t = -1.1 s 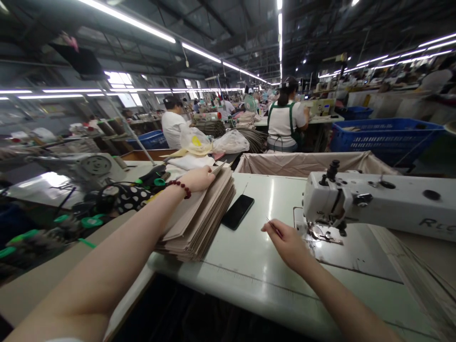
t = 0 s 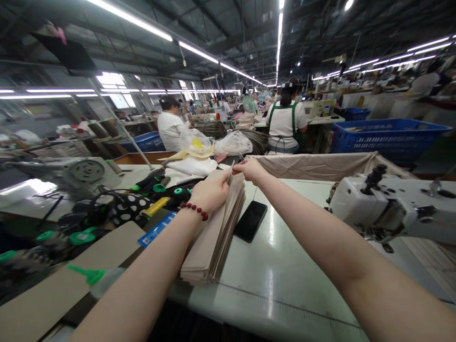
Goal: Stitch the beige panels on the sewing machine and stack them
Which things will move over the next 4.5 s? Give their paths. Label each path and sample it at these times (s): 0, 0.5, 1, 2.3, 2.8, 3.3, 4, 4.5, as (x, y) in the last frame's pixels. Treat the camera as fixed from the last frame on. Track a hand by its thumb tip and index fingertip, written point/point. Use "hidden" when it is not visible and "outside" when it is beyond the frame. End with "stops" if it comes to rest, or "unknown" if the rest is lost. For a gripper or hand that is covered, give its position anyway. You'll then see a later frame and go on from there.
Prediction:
beige panel: (211, 220) (212, 223) (213, 223) (205, 212) stops
beige panel: (438, 266) (438, 266) (438, 266) (438, 266) outside (317, 319) (294, 313) (299, 312)
small dark thread snips: (241, 160) (253, 167) (269, 238) outside hidden outside (360, 273) (358, 273)
left hand: (225, 183)/(229, 173) (226, 183)/(227, 174) (237, 188)/(230, 188) outside outside (370, 331)/(346, 299) (336, 294)/(341, 266) (338, 286)/(344, 261)
right hand: (231, 166)/(233, 168) (242, 180)/(244, 182) (270, 243)/(262, 233) outside unknown

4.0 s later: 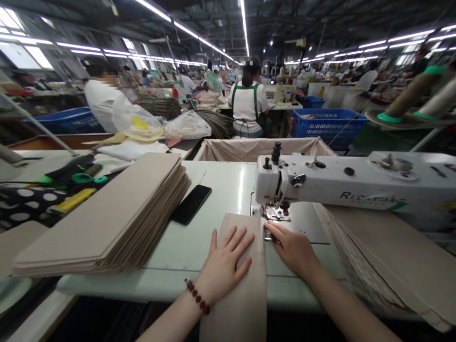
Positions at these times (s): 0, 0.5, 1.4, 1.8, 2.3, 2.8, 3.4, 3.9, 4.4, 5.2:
beige panel: (239, 280) (243, 278) (243, 278) (245, 274) (244, 261) (244, 241) (244, 217) (243, 202) (244, 193) (245, 190)
left hand: (248, 259)/(255, 236) (251, 253)/(259, 232) (252, 250)/(259, 228) (251, 248)/(258, 229) (249, 247)/(257, 231) (250, 247)/(258, 231) (251, 248)/(258, 232) (254, 248)/(260, 227) (257, 232)/(260, 213) (256, 232)/(260, 212)

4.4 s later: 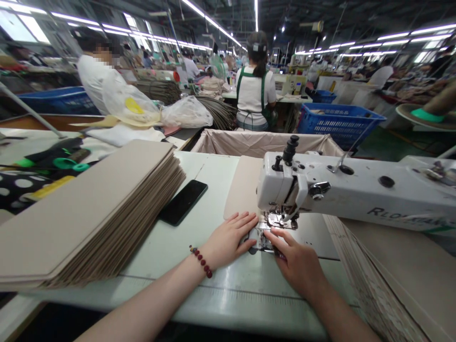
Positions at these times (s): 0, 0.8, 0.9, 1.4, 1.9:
beige panel: (244, 190) (243, 187) (244, 188) (244, 188) (221, 239)
left hand: (257, 242)/(262, 219) (256, 242)/(261, 218) (256, 242)/(261, 218) (255, 241)/(259, 216) (219, 235)/(224, 218)

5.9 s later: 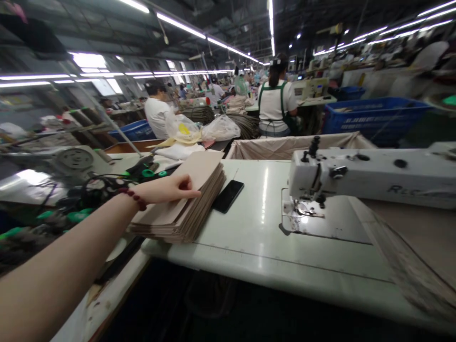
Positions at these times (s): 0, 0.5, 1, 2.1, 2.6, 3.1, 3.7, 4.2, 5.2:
beige panel: (182, 193) (187, 184) stops
beige panel: (417, 245) outside (399, 309) (277, 257) (279, 255) (278, 253) (279, 249) (277, 236) (276, 203)
small dark thread snips: hidden outside hidden (301, 226) stops
left hand: (200, 196)/(190, 193) (283, 240)/(278, 236) (368, 271)/(362, 255) (278, 239)/(287, 222) (282, 237)/(289, 220) (282, 237)/(290, 220) unknown

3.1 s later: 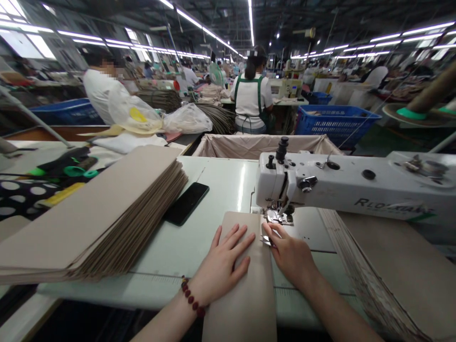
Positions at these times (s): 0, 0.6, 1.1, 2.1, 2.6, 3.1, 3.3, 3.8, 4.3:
beige panel: (241, 279) (243, 272) (241, 257) (243, 215) (242, 200) (242, 190) stops

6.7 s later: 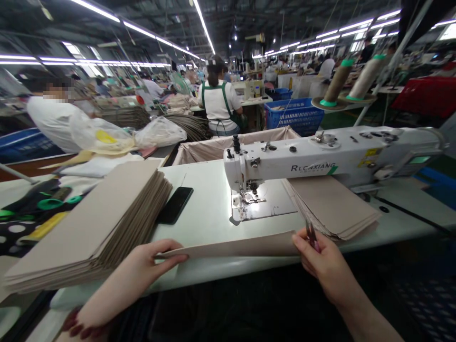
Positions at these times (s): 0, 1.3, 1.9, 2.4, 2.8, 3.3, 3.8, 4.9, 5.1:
beige panel: (232, 248) (40, 179) (88, 216) (90, 215) (96, 210) stops
beige panel: (333, 202) (333, 202) (333, 202) (333, 200) (328, 203) (304, 243) (233, 264) (228, 258) (229, 257)
small dark thread snips: (311, 235) (319, 250) (347, 245) (368, 242) (354, 237) (318, 214) (293, 199) (248, 222) (248, 222)
left hand: (186, 257)/(186, 256) outside (141, 189)/(148, 180) (148, 185)/(152, 179) (217, 237)/(230, 221) (280, 220)/(292, 220) (221, 254)/(214, 232) (228, 240)/(231, 220) (231, 241)/(233, 219)
right hand: (295, 239)/(296, 246) (301, 260)/(299, 250) unknown

